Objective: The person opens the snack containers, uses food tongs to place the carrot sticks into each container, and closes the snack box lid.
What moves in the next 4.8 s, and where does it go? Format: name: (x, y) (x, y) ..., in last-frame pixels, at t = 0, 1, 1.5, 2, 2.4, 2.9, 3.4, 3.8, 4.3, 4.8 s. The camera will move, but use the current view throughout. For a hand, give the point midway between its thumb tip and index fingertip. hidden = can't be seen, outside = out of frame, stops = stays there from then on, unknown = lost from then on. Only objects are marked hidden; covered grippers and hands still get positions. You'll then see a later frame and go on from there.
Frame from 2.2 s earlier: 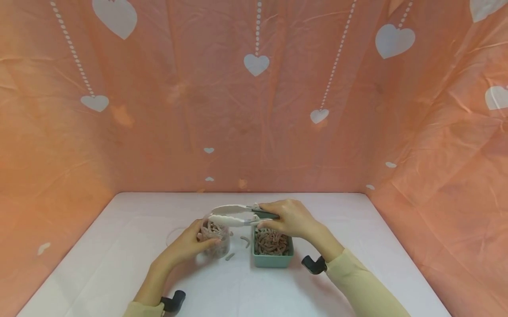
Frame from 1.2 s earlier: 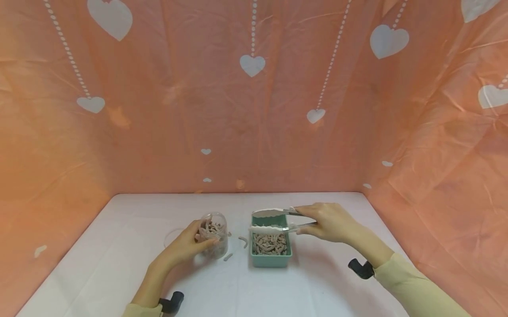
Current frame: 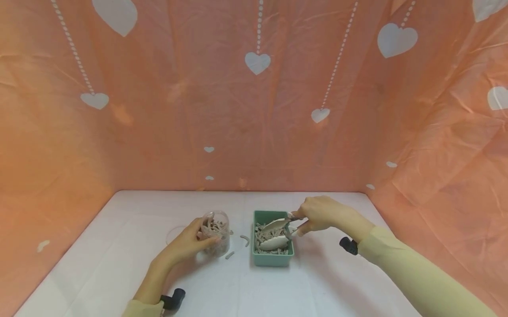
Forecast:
white and steel food tongs: (292, 228) (292, 228) (295, 225) (296, 225) (297, 223) (298, 224) (298, 221) (295, 215) (283, 208) (265, 206)
bunch of brownish snack sticks: hidden (271, 232) (272, 226) (270, 223) (269, 220) (269, 221) (268, 217) (266, 211) (252, 204) (235, 203)
right hand: (292, 228) (293, 230) (297, 227) (301, 226) (303, 224) (303, 225) (304, 222) (302, 217) (291, 211) (274, 209)

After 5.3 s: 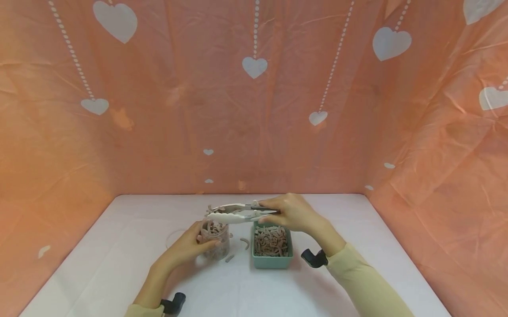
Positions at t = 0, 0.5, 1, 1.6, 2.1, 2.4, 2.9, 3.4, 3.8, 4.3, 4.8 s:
white and steel food tongs: (248, 213) (240, 216) (241, 216) (242, 217) (250, 213) (265, 209) (302, 209) (323, 216) (328, 227) (329, 234) (329, 236)
bunch of brownish snack sticks: (217, 211) (211, 215) (212, 221) (213, 229) (213, 229) hidden hidden hidden hidden hidden hidden

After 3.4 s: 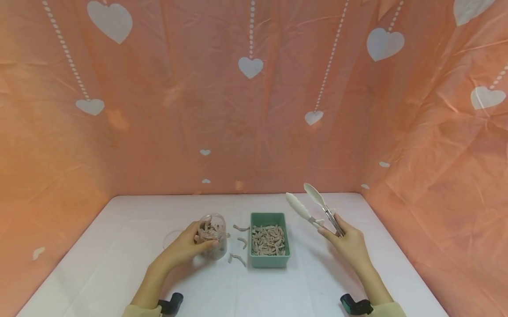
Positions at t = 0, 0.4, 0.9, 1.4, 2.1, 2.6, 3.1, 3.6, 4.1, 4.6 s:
white and steel food tongs: (320, 215) (324, 225) (326, 233) stops
right hand: (325, 221) (329, 228) (330, 236) (330, 239) (312, 214) (265, 217) (229, 222) (217, 225) (213, 226) (212, 226)

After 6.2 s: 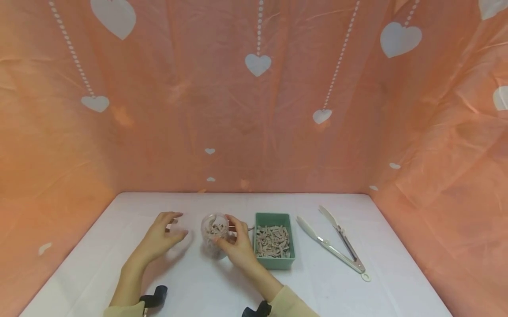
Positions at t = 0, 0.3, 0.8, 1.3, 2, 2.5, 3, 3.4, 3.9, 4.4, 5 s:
round clear plastic lid: (178, 228) (182, 219) (201, 223) (213, 224) stops
left hand: (181, 224) (187, 216) (205, 219) (212, 222) (213, 225) (213, 224) (214, 225) (212, 223) (210, 223) stops

